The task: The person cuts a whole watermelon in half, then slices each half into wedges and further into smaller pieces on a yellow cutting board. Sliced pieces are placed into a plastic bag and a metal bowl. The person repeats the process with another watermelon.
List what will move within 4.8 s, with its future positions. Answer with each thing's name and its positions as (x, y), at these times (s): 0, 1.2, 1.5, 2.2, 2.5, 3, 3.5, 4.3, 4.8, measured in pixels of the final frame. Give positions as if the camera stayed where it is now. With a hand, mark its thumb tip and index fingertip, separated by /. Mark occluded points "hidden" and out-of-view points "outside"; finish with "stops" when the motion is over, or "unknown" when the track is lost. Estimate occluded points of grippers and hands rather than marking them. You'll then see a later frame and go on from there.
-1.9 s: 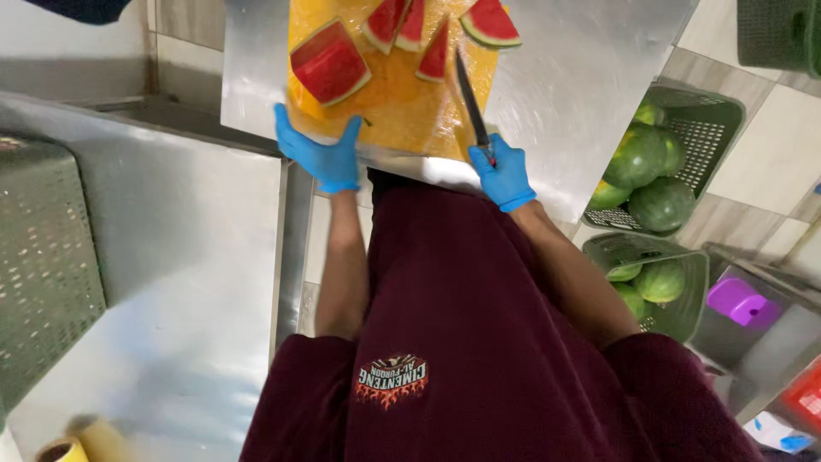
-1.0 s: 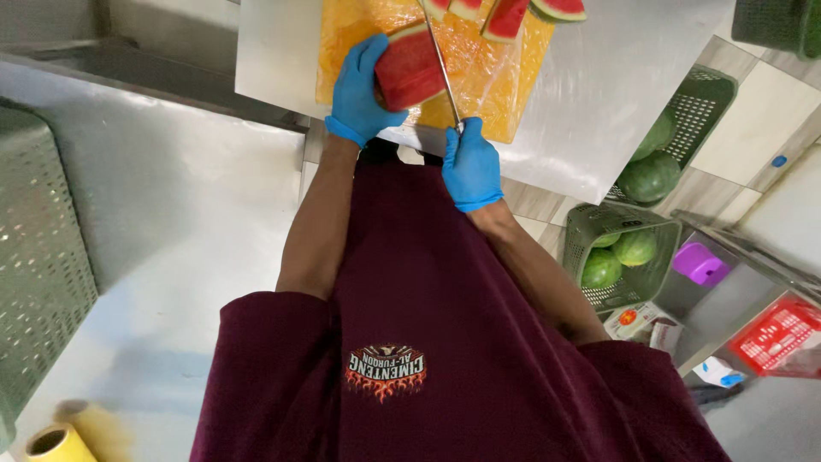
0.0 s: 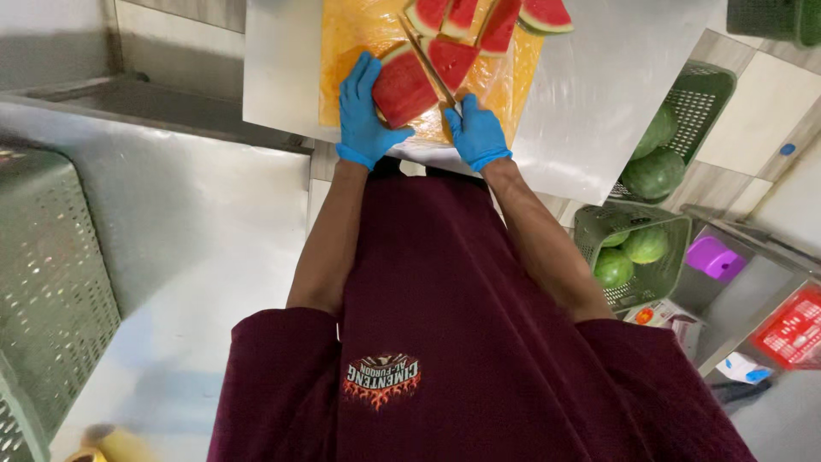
red-handled knife: (436, 77) (423, 97) (425, 92) (427, 116) (421, 111) (431, 83) (419, 113) (409, 107) (428, 86)
large watermelon chunk: (403, 86) (401, 94) (391, 93) (393, 90) (394, 94) (388, 93) (388, 89) (390, 98) (380, 90)
left hand: (412, 122)/(377, 54) (409, 120)/(374, 60) (405, 122)/(368, 58) (407, 122)/(370, 52) (408, 123)/(371, 59) (403, 122)/(370, 57) (404, 120)/(365, 53) (405, 126)/(365, 63) (401, 119)/(350, 52)
right hand: (445, 104)/(459, 98) (426, 130)/(440, 127) (431, 123)/(443, 114) (437, 157)/(451, 152) (428, 144)/(444, 141) (437, 113)/(447, 107) (430, 157)/(444, 152) (404, 130)/(422, 126) (435, 129)/(443, 121)

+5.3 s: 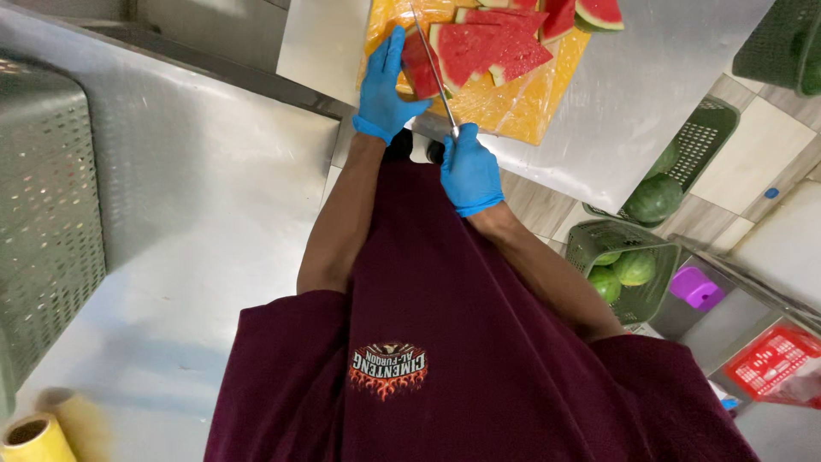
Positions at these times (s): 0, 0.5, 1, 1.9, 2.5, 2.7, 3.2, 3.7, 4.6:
red-handled knife: (441, 90) (438, 91) (431, 80) (436, 89) (429, 89) (424, 91) (419, 82) (605, 108) (640, 58)
large watermelon chunk: (419, 64) (421, 68) (416, 74) (419, 66) (418, 70) (415, 73) (412, 75) (454, 60) (458, 59)
left hand: (438, 94)/(399, 15) (437, 100)/(402, 16) (432, 108)/(404, 31) (440, 94)/(408, 17) (437, 107)/(404, 23) (436, 110)/(400, 32) (431, 112)/(396, 38) (428, 104)/(393, 16) (392, 25)/(396, 40)
right hand: (448, 140)/(462, 135) (442, 131)/(458, 129) (431, 116)/(445, 106) (445, 140)/(459, 135) (433, 125)/(448, 124) (427, 126)/(442, 122) (426, 114)/(442, 104) (585, 121)/(595, 126) (552, 4)/(529, 26)

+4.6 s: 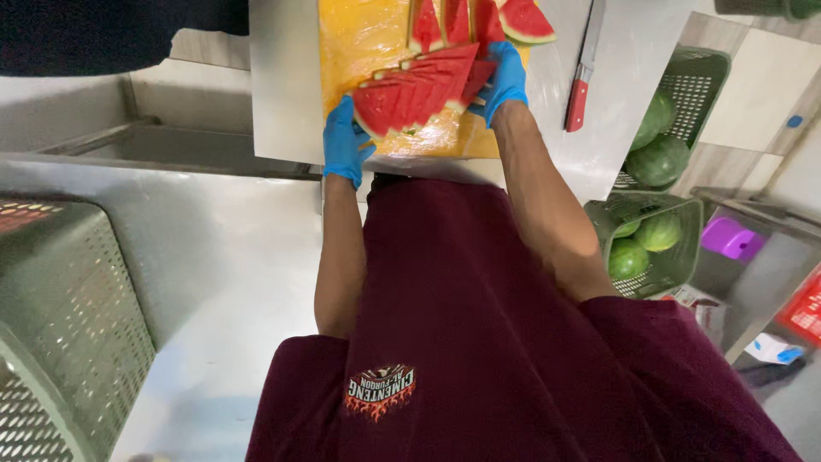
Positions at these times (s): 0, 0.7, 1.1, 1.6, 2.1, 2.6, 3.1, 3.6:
large watermelon chunk: (417, 94) (390, 115) (407, 134) outside hidden hidden hidden hidden
small watermelon wedge: (426, 26) (426, 26) (426, 26) (426, 26) (426, 26) (426, 26) (432, 6) (449, 6)
wide watermelon wedge: (525, 22) (525, 22) (525, 22) (525, 22) (525, 22) (503, 14) (514, 9) (500, 36)
left hand: (347, 83)/(357, 90) (341, 97)/(368, 90) (366, 110)/(381, 98) outside unknown
right hand: (490, 25)/(477, 45) (418, 61)/(389, 71) (452, 81)/(419, 98) outside outside (482, 56)/outside (502, 46)/outside outside/(478, 5)

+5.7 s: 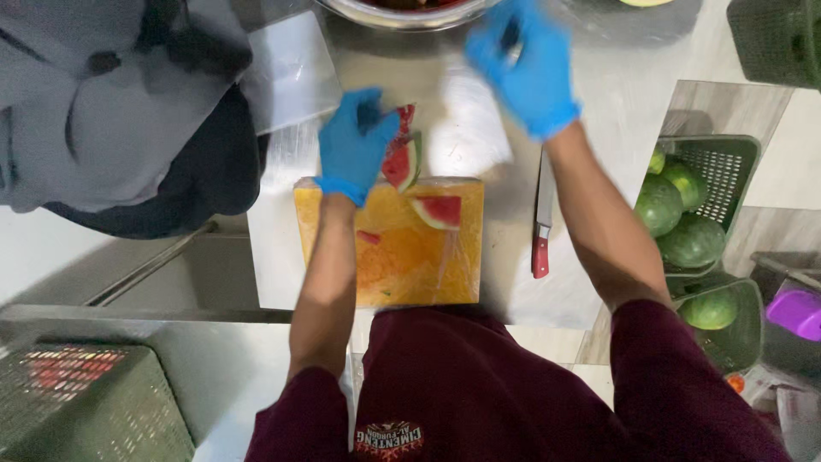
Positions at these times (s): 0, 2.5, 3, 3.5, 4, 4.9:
left hand: (399, 106)/(381, 78) (317, 115)/(310, 91) (389, 155)/(392, 156) (336, 144)/(333, 139) (509, 255)/(520, 244) (632, 234)/(620, 229)
right hand: (454, 74)/outside (371, 230)/(360, 214) (381, 173)/(367, 156) (345, 191)/(346, 184) (550, 396)/(543, 395) (628, 239)/(626, 236)

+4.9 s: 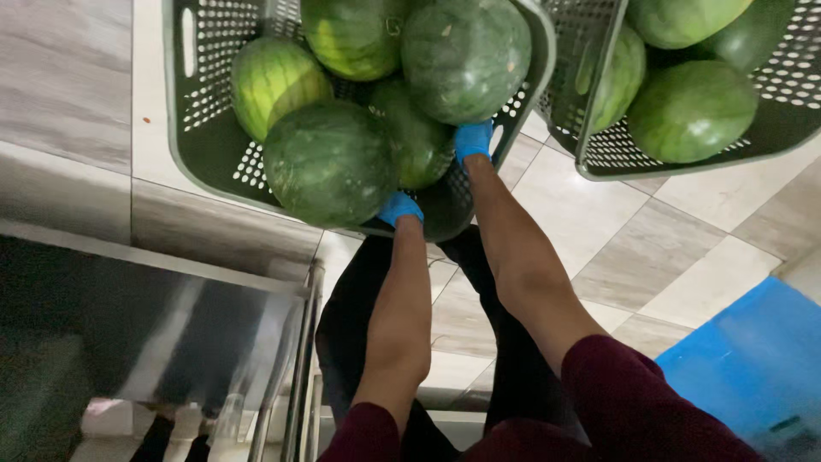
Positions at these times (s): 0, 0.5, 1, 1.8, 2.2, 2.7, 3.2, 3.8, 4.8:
whole watermelon with yellow patch: (410, 135) (416, 137) (406, 183) outside outside outside outside outside outside
left hand: (410, 151)/(402, 149) (378, 126)/(382, 129) (346, 157)/(350, 171) outside outside outside outside outside outside
right hand: (451, 97)/(452, 84) (457, 63)/(444, 66) (447, 103)/(427, 119) (542, 350)/(499, 354) outside outside outside outside outside

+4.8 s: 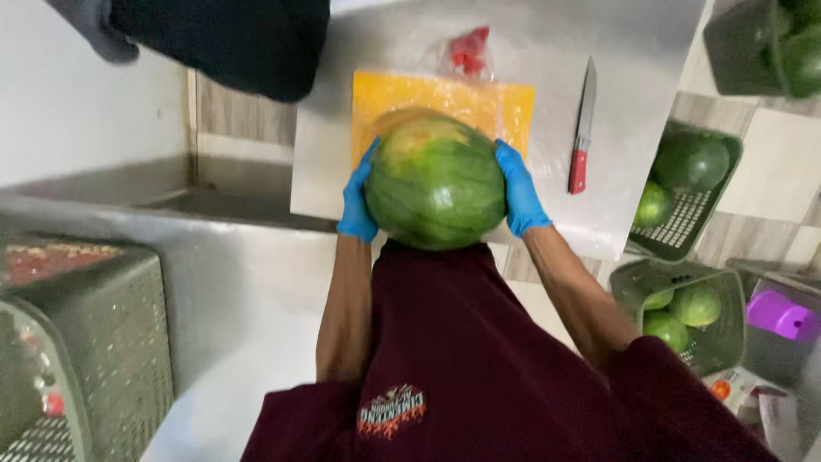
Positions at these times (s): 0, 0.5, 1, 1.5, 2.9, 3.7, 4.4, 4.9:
red-handled knife: (584, 131) (584, 131) (605, 125) (463, 158) (463, 211) (437, 214) (430, 190) (567, 255)
whole watermelon with yellow patch: (435, 182) (443, 156) (439, 144) (443, 141) (457, 172) (447, 155) (447, 140) (447, 130)
left hand: (371, 167)/(378, 145) (455, 160)/(404, 113) (397, 142)/(379, 105) (439, 142)/(376, 98) (442, 163)/(401, 124) (468, 140)/(451, 112) unknown
right hand: (506, 146)/(493, 138) (508, 128)/(506, 125) (592, 158)/(581, 158) (479, 207)/(489, 195) (466, 258)/(480, 254) (434, 218)/(447, 221) (428, 204)/(440, 199) (542, 288)/(560, 297)

